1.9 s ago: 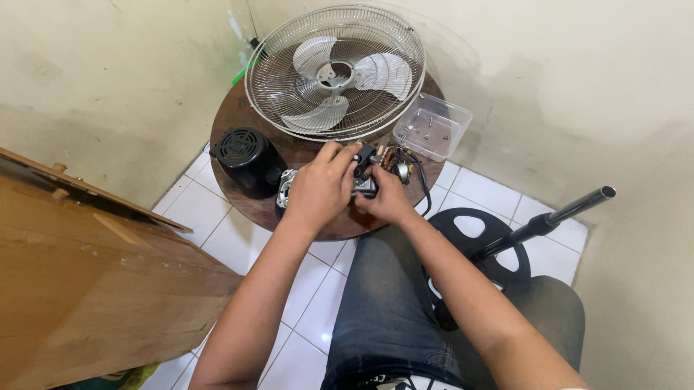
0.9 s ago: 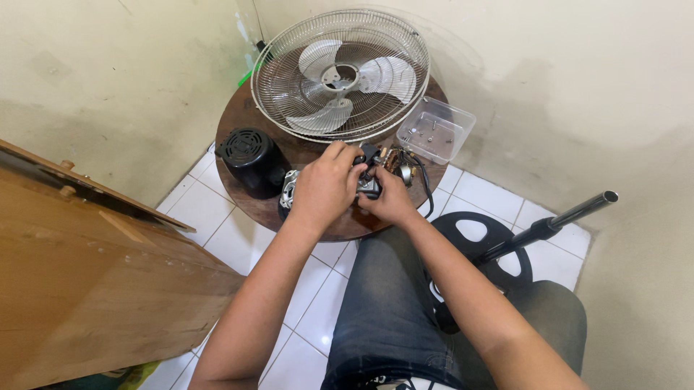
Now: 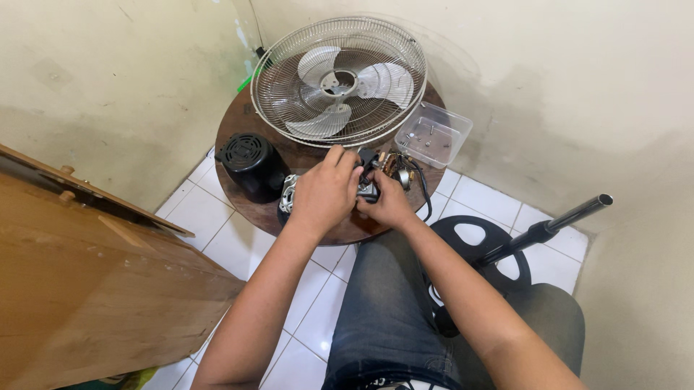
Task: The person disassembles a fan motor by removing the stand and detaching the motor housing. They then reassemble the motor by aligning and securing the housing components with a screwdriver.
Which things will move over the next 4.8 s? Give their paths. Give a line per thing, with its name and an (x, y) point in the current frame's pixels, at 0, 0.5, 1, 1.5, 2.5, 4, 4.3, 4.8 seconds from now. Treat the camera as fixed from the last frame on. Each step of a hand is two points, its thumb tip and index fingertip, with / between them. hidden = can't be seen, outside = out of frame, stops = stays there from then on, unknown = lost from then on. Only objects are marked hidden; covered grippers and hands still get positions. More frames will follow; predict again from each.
left hand: (362, 172)/(354, 164) (355, 179)/(362, 143) (359, 172)/(354, 163) (363, 170)/(356, 165) (356, 168)/(349, 165) (355, 173)/(350, 168) stops

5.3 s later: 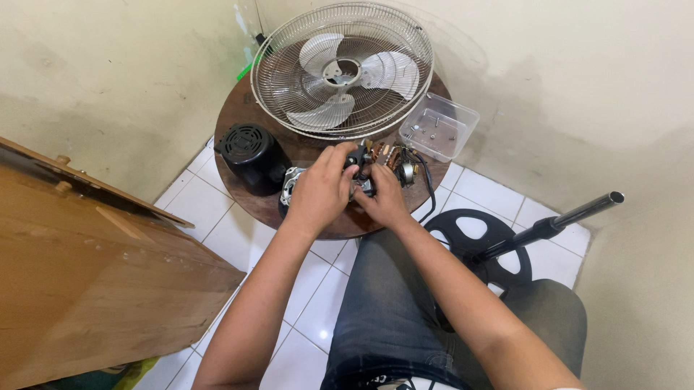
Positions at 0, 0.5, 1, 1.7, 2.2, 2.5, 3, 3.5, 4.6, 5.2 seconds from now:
black-handled screwdriver: hidden hidden hidden hidden (336, 174) (319, 171) (322, 195) (339, 200) hidden hidden
left hand: (355, 169)/(351, 150) (354, 169)/(351, 157) (352, 165)/(348, 155) (356, 174)/(346, 167) (337, 169)/(331, 167) (303, 182)/(299, 185) (323, 196)/(315, 190) (342, 207)/(335, 205) (357, 175)/(346, 159) (355, 168)/(344, 155)

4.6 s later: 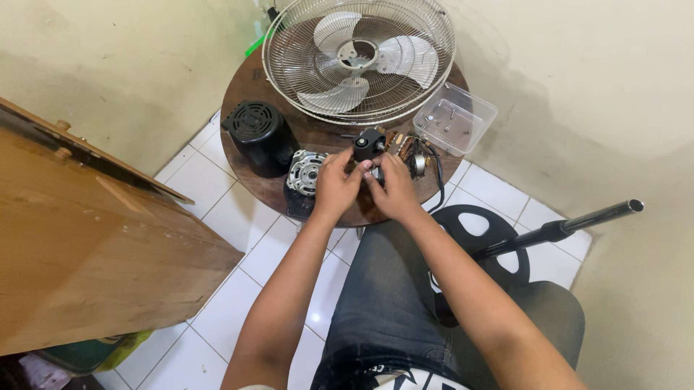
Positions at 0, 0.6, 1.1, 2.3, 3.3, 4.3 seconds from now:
left hand: (369, 164)/(359, 147) (368, 157)/(357, 142) (369, 156)/(354, 145) (361, 154)/(345, 149) (362, 149)/(344, 145) (362, 148)/(343, 147)
right hand: (367, 175)/(376, 165) (366, 172)/(374, 163) (367, 171)/(373, 163) (365, 167)/(370, 162) (365, 164)/(372, 150) (364, 153)/(368, 147)

